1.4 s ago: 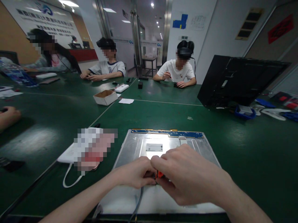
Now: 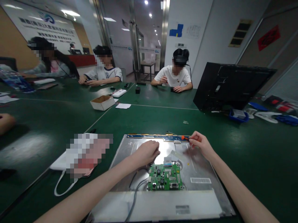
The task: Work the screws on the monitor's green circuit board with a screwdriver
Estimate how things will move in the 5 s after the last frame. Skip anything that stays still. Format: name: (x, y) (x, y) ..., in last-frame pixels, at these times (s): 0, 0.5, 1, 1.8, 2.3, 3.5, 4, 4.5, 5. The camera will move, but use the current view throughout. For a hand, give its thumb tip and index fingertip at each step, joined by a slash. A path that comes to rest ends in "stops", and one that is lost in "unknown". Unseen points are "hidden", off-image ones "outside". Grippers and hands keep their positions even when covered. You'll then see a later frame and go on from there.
orange and black screwdriver: (183, 138) (187, 137) (188, 136) (189, 136) (188, 136) (189, 134) (194, 130) (188, 147) (188, 150)
left hand: (158, 152)/(156, 154) (157, 151)/(161, 153) (177, 167)/(178, 167) (180, 168)/(180, 167) (179, 167)/(178, 165) (179, 170)/(180, 167) (177, 167)/(180, 167) stops
right hand: (188, 139)/(192, 141) (192, 139)/(195, 140) (193, 138)/(196, 139) (194, 138)/(196, 139) (194, 139)/(196, 140) (201, 132)/(198, 135) (199, 129)/(199, 127) (187, 148)/(194, 138) (183, 150)/(191, 143)

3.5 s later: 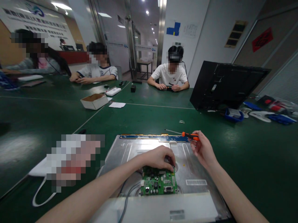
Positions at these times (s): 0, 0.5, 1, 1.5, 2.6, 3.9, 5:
orange and black screwdriver: (185, 134) (190, 130) (183, 149) stops
left hand: (174, 172)/(175, 169) (172, 169)/(175, 169) (171, 168)/(175, 169) (172, 169)/(175, 167) (172, 169)/(176, 168) (170, 167)/(176, 167) (170, 167)/(176, 167)
right hand: (197, 132)/(194, 135) (195, 130)/(195, 127) (182, 150)/(190, 139) (179, 152)/(187, 144) (181, 151)/(187, 139) (180, 151)/(186, 139) (179, 152)/(182, 141)

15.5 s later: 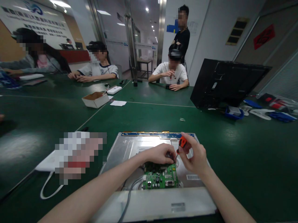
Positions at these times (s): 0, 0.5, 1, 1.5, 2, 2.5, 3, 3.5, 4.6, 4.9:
orange and black screwdriver: (182, 144) (182, 146) (184, 148) stops
right hand: (182, 148)/(181, 134) (182, 148)/(181, 134) (181, 148)/(181, 137) (180, 147)/(181, 138) (183, 149)/(182, 136) (183, 150)/(180, 137) (181, 148)/(181, 138) (184, 148)/(181, 136) (180, 147)/(181, 139) (178, 149)/(182, 141)

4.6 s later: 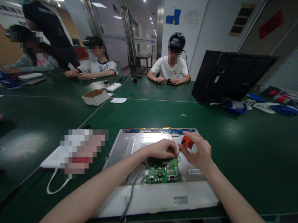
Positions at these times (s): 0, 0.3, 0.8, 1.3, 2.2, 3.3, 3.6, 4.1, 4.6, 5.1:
right hand: (181, 143)/(182, 134) (179, 144)/(184, 137) (185, 143)/(182, 131) (182, 143)/(181, 133) (182, 143)/(184, 134) (184, 142)/(189, 135) (186, 141)/(181, 132) (183, 143)/(184, 134) (181, 143)/(188, 136) (185, 143)/(182, 131)

